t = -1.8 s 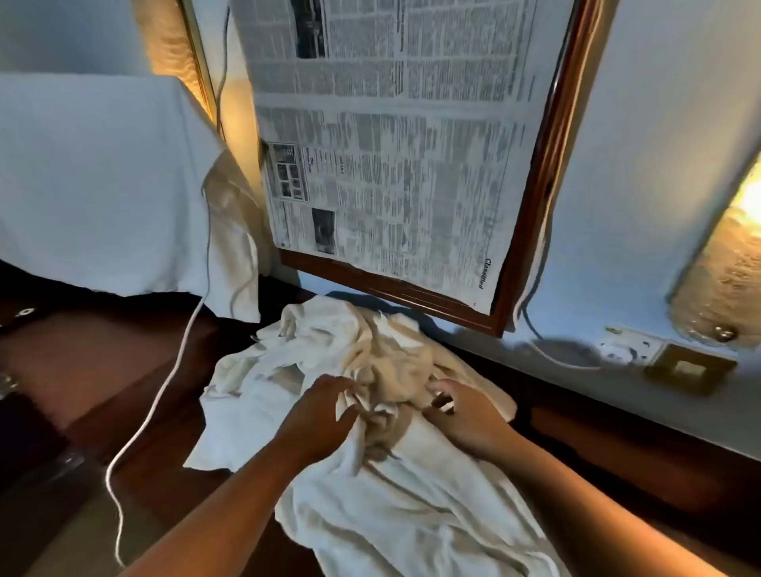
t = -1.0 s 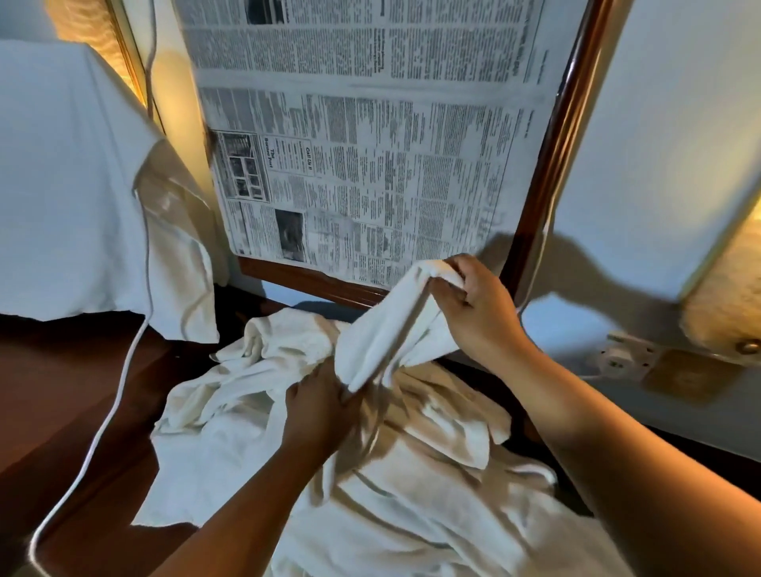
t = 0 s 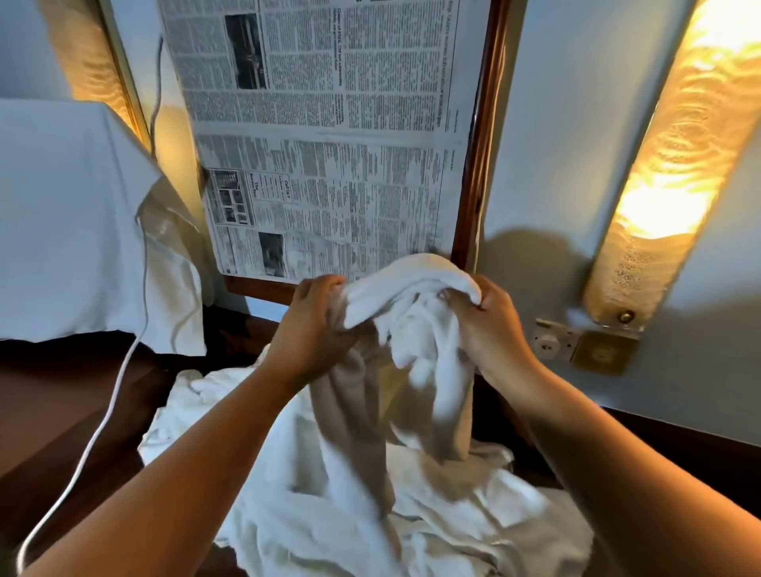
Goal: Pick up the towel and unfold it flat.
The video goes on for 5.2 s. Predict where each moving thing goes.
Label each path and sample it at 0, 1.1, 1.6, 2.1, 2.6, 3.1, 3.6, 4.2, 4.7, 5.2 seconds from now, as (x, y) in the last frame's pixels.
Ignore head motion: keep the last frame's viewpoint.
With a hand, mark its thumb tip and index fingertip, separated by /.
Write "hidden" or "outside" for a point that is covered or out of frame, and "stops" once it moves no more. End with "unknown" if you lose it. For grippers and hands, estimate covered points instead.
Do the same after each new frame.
white towel: (398, 351) outside hidden hidden hidden hidden hidden hidden hidden hidden
left hand: (365, 326)/(341, 288) outside unknown
right hand: (445, 290)/(438, 290) outside unknown

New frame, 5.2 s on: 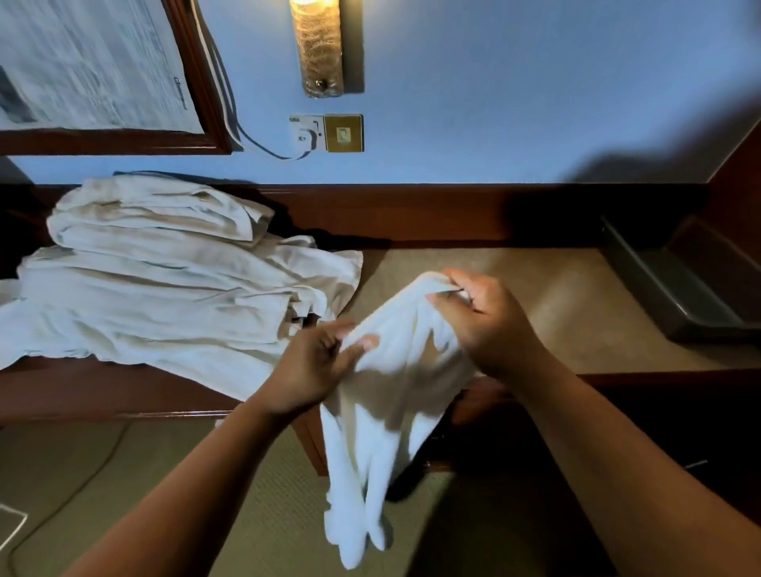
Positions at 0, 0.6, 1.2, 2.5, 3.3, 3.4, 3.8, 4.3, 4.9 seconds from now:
white towel: (386, 393) (447, 407) (573, 403) (743, 445) (699, 443) (713, 449) (741, 466) (728, 476) (721, 477)
left hand: (376, 339)/(371, 355) (446, 301)/(445, 294) (391, 305)/(389, 306) (727, 275)/outside (619, 239)/(629, 256) (617, 254)/(623, 271) (678, 308)/(679, 308) (695, 327)/(681, 322) (749, 318)/(709, 344)
right hand: (432, 292)/(430, 308) (482, 333)/(486, 276) (660, 294)/(687, 302) (686, 339)/(658, 313) (679, 337)/(662, 319) (732, 355)/(703, 336) (743, 327)/outside (727, 316)/(732, 304) (706, 381)/(691, 369)

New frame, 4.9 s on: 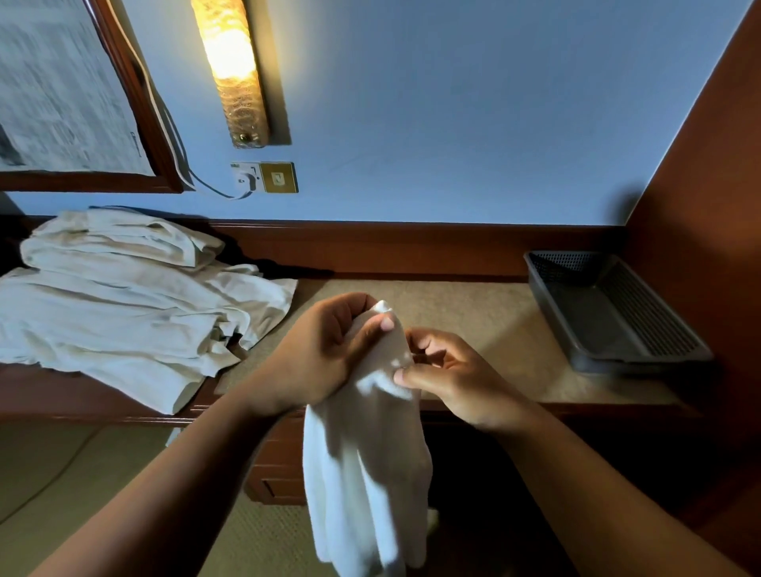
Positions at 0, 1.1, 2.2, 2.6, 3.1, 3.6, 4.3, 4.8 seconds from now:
white towel: (369, 446) (346, 389) (325, 268) (203, 245) (227, 363) (259, 439) (231, 457) (264, 449)
left hand: (392, 316)/(381, 339) (290, 204)/(292, 228) (288, 110)/(291, 151) (233, 65)/(230, 71) (226, 363)/(233, 371) (231, 420)/(252, 403) (258, 426)/(257, 439) (228, 478)/(235, 467)
right hand: (394, 372)/(383, 362) (415, 349)/(421, 339) (377, 90)/(358, 56) (328, 94)/(317, 101) (231, 209)/(256, 213) (237, 348)/(274, 332) (220, 391)/(233, 379) (231, 355)/(272, 341)

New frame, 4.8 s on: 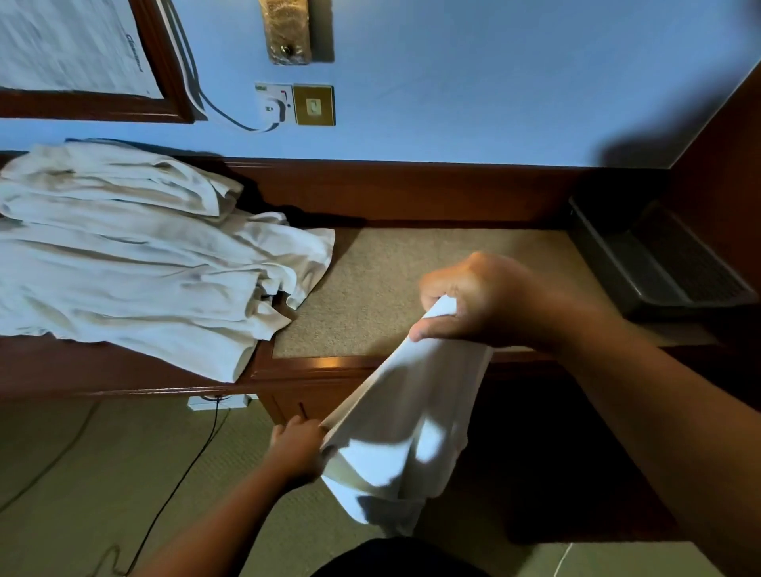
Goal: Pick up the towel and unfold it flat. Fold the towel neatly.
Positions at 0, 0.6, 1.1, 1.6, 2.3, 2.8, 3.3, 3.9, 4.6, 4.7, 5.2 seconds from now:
white towel: (404, 422) (402, 394) (430, 402) (406, 401) (410, 413) (467, 364) (475, 284) (443, 295) (440, 286) (443, 285) (462, 276)
left hand: (334, 446)/(332, 434) (328, 380)/(324, 367) (356, 424)/(361, 432) (228, 409)/(230, 414) (259, 371)/(256, 351) (311, 302)/(287, 288) (352, 197)/(348, 179) (433, 275)/(425, 263) (502, 325)/(501, 312) (514, 330)/(512, 318) (549, 314)/(560, 312)
right hand: (410, 333)/(449, 315) (414, 335)/(447, 318) (420, 305)/(460, 298) (527, 287)/(532, 288) (541, 369)/(549, 383) (625, 282)/(610, 287) (594, 181)/(599, 179) (488, 286)/(486, 272) (575, 343)/(588, 332) (574, 348)/(584, 345) (579, 348)/(574, 343)

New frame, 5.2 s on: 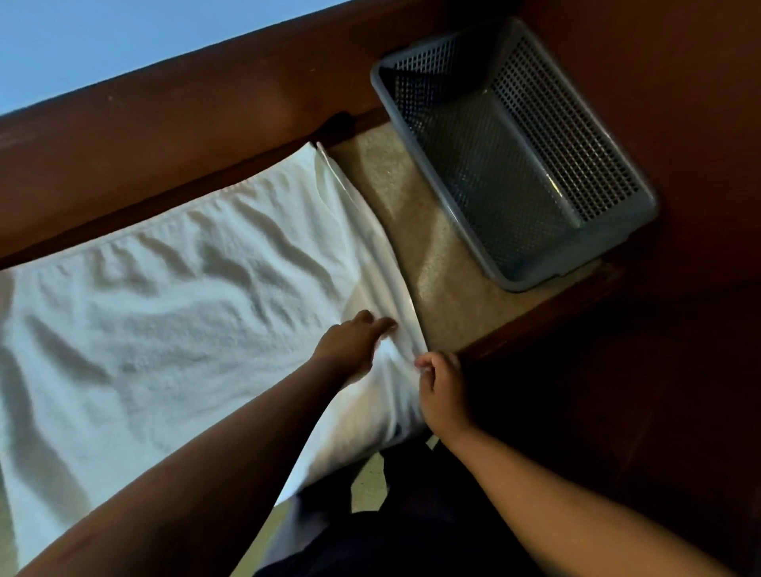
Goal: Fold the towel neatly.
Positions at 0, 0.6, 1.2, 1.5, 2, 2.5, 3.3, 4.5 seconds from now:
white towel: (214, 339) (213, 345) (229, 352) (233, 343) (230, 342) (231, 337) (234, 347) (231, 329)
left hand: (375, 337)/(394, 317) (381, 360)/(400, 338) (431, 357)/(441, 326) (423, 353)/(443, 331) (424, 345)/(444, 326) (435, 357)/(458, 320) (425, 375)/(456, 354) (341, 310)/(359, 275)
right hand: (424, 375)/(418, 367) (422, 386)/(432, 404) (472, 362)/(487, 360) (440, 396)/(460, 394) (468, 400)/(473, 379) (495, 429)/(486, 413) (505, 442)/(504, 440) (413, 316)/(412, 305)

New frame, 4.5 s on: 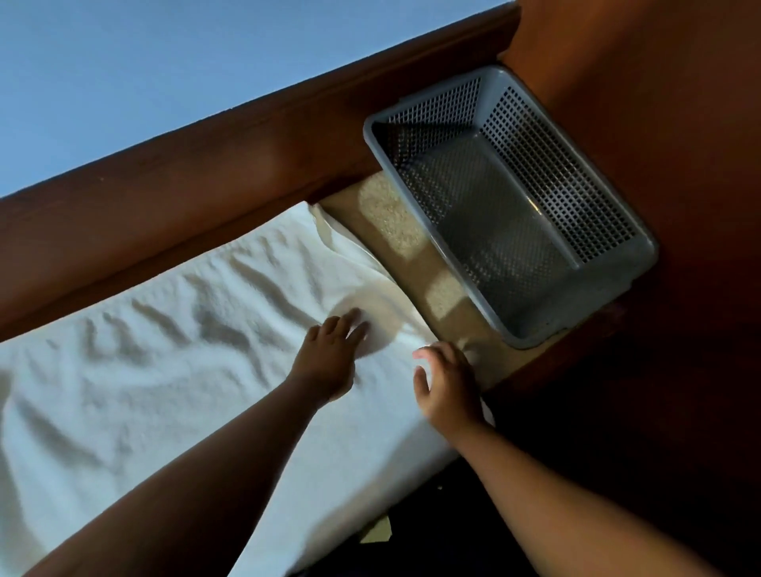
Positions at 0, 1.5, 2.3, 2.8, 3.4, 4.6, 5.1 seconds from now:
white towel: (232, 399) (210, 419) (116, 509) (171, 488) (279, 438) (309, 464) (294, 418)
left hand: (345, 366)/(361, 327) outside outside outside outside outside outside
right hand: (420, 371)/(418, 359) (173, 563)/(146, 539) outside outside (364, 501)/(352, 479) outside/(378, 568) (333, 552)/(310, 517)

